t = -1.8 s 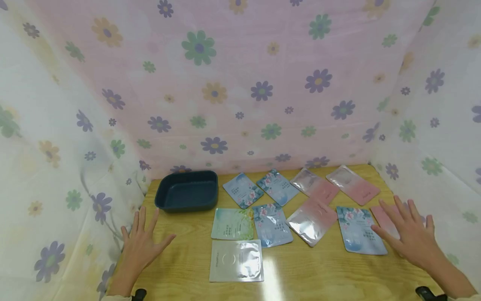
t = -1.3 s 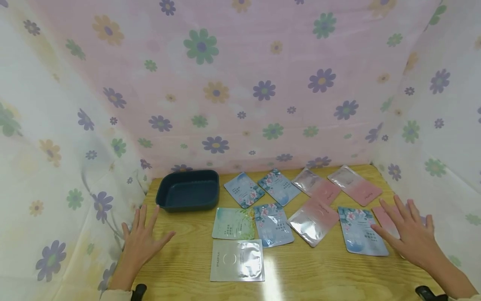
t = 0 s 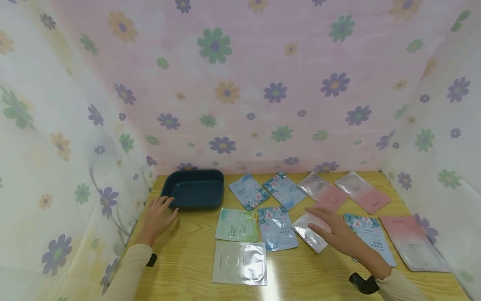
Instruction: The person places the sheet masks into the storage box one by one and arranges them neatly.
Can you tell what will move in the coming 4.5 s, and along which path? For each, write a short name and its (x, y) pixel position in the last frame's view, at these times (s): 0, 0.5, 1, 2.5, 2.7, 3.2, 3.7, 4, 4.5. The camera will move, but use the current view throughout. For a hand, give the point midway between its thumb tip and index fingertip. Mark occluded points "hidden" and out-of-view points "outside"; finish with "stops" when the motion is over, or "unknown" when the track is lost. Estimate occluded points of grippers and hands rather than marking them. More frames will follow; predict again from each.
beige and silver sheet mask: (240, 263) (240, 263) (240, 263) (233, 272) (234, 266) (233, 261) (233, 241) (233, 228) (228, 211)
right hand: (313, 218) (284, 230) (267, 242) (258, 262) (258, 258) (259, 252) (260, 232) (259, 220) (255, 204)

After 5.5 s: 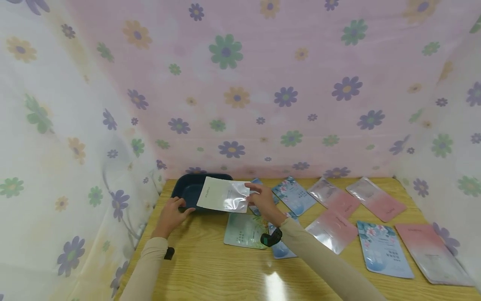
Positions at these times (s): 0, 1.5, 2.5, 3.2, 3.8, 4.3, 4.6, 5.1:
beige and silver sheet mask: (224, 195) (210, 194) stops
right hand: (250, 192) (227, 190) (232, 192) (253, 197) (267, 208) (270, 220) (269, 224) (269, 229)

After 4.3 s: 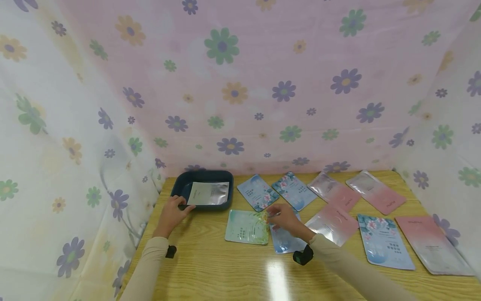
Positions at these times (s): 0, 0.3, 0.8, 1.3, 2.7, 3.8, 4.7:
green sheet mask: (247, 227) (247, 227) (246, 227) (244, 227) (243, 227) (248, 216) (244, 198)
right hand: (271, 216) (269, 220) (269, 226) (268, 225) (264, 220) (270, 208) (269, 193)

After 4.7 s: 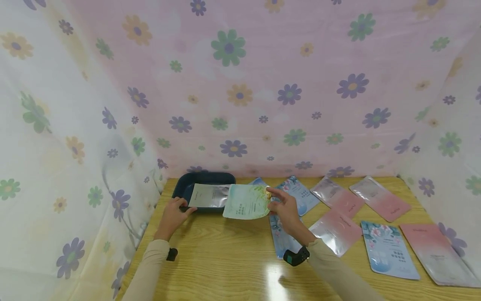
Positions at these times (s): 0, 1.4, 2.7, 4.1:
green sheet mask: (247, 201) (215, 186) (210, 193) (212, 196)
right hand: (272, 196) (234, 179) (226, 194) (240, 199)

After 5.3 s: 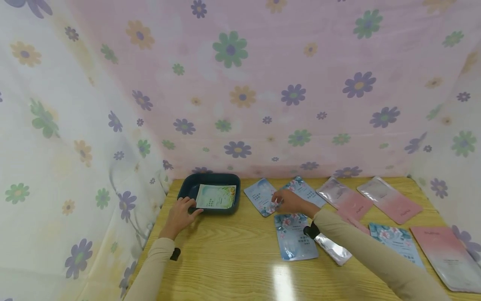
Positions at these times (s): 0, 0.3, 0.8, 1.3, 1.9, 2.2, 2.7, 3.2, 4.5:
blue floral sheet mask: (295, 237) (295, 237) (295, 237) (293, 243) (289, 254) (288, 257) (285, 254) (280, 245) (261, 221)
right hand: (278, 208) (286, 212) (293, 219) (294, 224) (296, 226) (297, 228) (298, 231) (298, 226) (284, 206)

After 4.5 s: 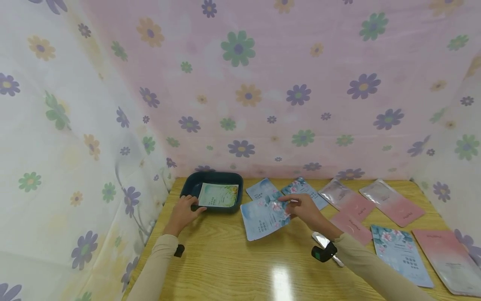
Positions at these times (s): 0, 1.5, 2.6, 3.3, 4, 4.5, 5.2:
blue floral sheet mask: (266, 217) (238, 188) (215, 188) (216, 193) stops
right hand: (286, 205) (260, 183) (233, 183) (234, 190) (232, 194) (239, 196) (258, 199)

